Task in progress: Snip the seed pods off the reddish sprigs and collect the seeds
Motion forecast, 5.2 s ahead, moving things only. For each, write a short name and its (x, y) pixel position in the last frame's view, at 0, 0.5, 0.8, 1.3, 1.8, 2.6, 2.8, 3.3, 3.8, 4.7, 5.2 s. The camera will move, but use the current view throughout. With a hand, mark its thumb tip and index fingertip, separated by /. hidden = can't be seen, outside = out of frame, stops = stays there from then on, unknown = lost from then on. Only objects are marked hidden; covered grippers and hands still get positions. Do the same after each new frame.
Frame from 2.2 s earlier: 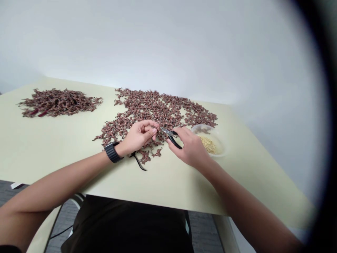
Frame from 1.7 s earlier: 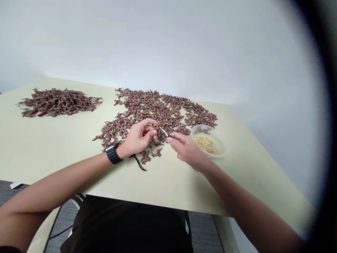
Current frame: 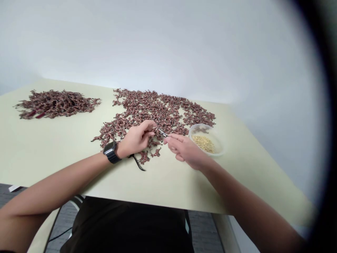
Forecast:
left hand: (152, 134)/(156, 127) (154, 132)/(155, 126) (154, 132)/(156, 127) (155, 132)/(156, 127) (155, 132)/(155, 127) (155, 133)/(156, 127) (152, 136)/(157, 130) (156, 129)/(155, 127) (158, 131)/(157, 130) (156, 134)/(155, 127) (156, 136)/(155, 127)
right hand: (168, 138)/(166, 145) (167, 141)/(168, 136) (168, 141)/(168, 133) (168, 141)/(170, 133) (169, 140)/(169, 133) (168, 141)/(170, 134) (165, 142)/(167, 147) (168, 141)/(169, 135) (168, 141)/(169, 134) (164, 140)/(165, 144) (165, 138)/(167, 143)

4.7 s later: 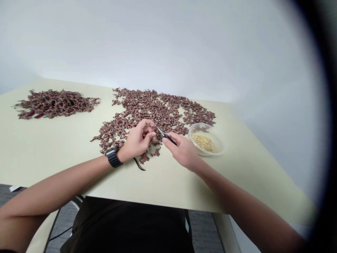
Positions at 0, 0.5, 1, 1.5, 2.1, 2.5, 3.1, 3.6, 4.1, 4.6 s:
right hand: (164, 140)/(165, 144) (165, 138)/(167, 143) (167, 141)/(168, 133) (167, 142)/(168, 133) (166, 142)/(167, 140) stops

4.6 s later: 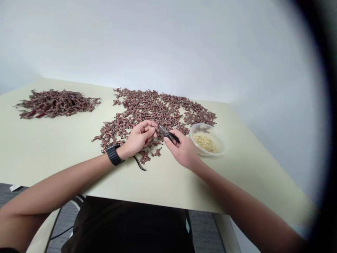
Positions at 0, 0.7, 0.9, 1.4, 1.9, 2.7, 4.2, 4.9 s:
left hand: (158, 129)/(157, 128) (155, 138)/(154, 131) (155, 138)/(155, 131) (154, 139)/(155, 130) (156, 135)/(156, 131) (156, 125)/(160, 122) (156, 123)/(157, 131) (154, 122)/(156, 132)

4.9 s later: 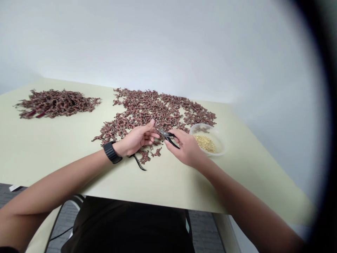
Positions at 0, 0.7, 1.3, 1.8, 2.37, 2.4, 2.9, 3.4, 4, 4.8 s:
left hand: (154, 122)/(156, 132) (161, 131)/(166, 131) (152, 135)/(158, 129) (161, 135)/(162, 141) (161, 132)/(160, 137) (161, 132)/(161, 134) (159, 135)/(163, 125) (159, 136)/(158, 123) (160, 134)/(164, 124) (159, 133)/(162, 121)
right hand: (167, 142)/(167, 135) (167, 140)/(167, 140) (167, 140)/(166, 147) (168, 142)/(168, 137) (167, 141)/(167, 138) (168, 141)/(168, 138) (167, 137)/(164, 144) (167, 138)/(167, 144) (166, 143)/(166, 136) (165, 141)/(165, 141)

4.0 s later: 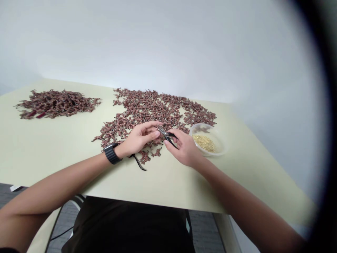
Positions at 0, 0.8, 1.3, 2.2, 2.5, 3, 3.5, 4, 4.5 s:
left hand: (160, 134)/(164, 124) (159, 133)/(162, 121) (156, 136)/(163, 123) (158, 130)/(165, 125) (160, 131)/(165, 123) (155, 136)/(164, 124) (160, 132)/(165, 124) (161, 132)/(165, 123) (153, 136)/(165, 125)
right hand: (166, 143)/(166, 136) (165, 141)/(165, 141) (168, 136)/(165, 146) (167, 142)/(165, 135) (166, 141)/(165, 140) (168, 136)/(165, 147) (166, 142)/(165, 136) (165, 140)/(165, 142) (167, 136)/(164, 147)

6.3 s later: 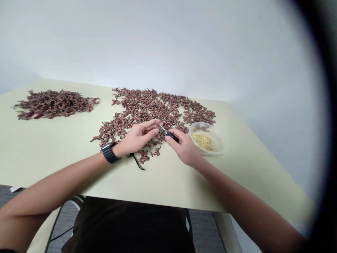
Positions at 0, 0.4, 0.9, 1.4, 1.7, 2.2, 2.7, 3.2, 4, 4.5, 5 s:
black-handled cutting pliers: (168, 134) (167, 134) (167, 133) (167, 133) (167, 135) (168, 134) (165, 134) (167, 138) (166, 145) stops
right hand: (166, 138)/(167, 140) (166, 140)/(165, 139) (165, 139)/(165, 141) (167, 138)/(168, 142) (167, 142)/(166, 137) (167, 139)/(167, 142) (166, 139)/(167, 142) (164, 142)/(166, 139) (163, 149)/(165, 137) (197, 131)/(198, 136) (195, 135)/(194, 138)

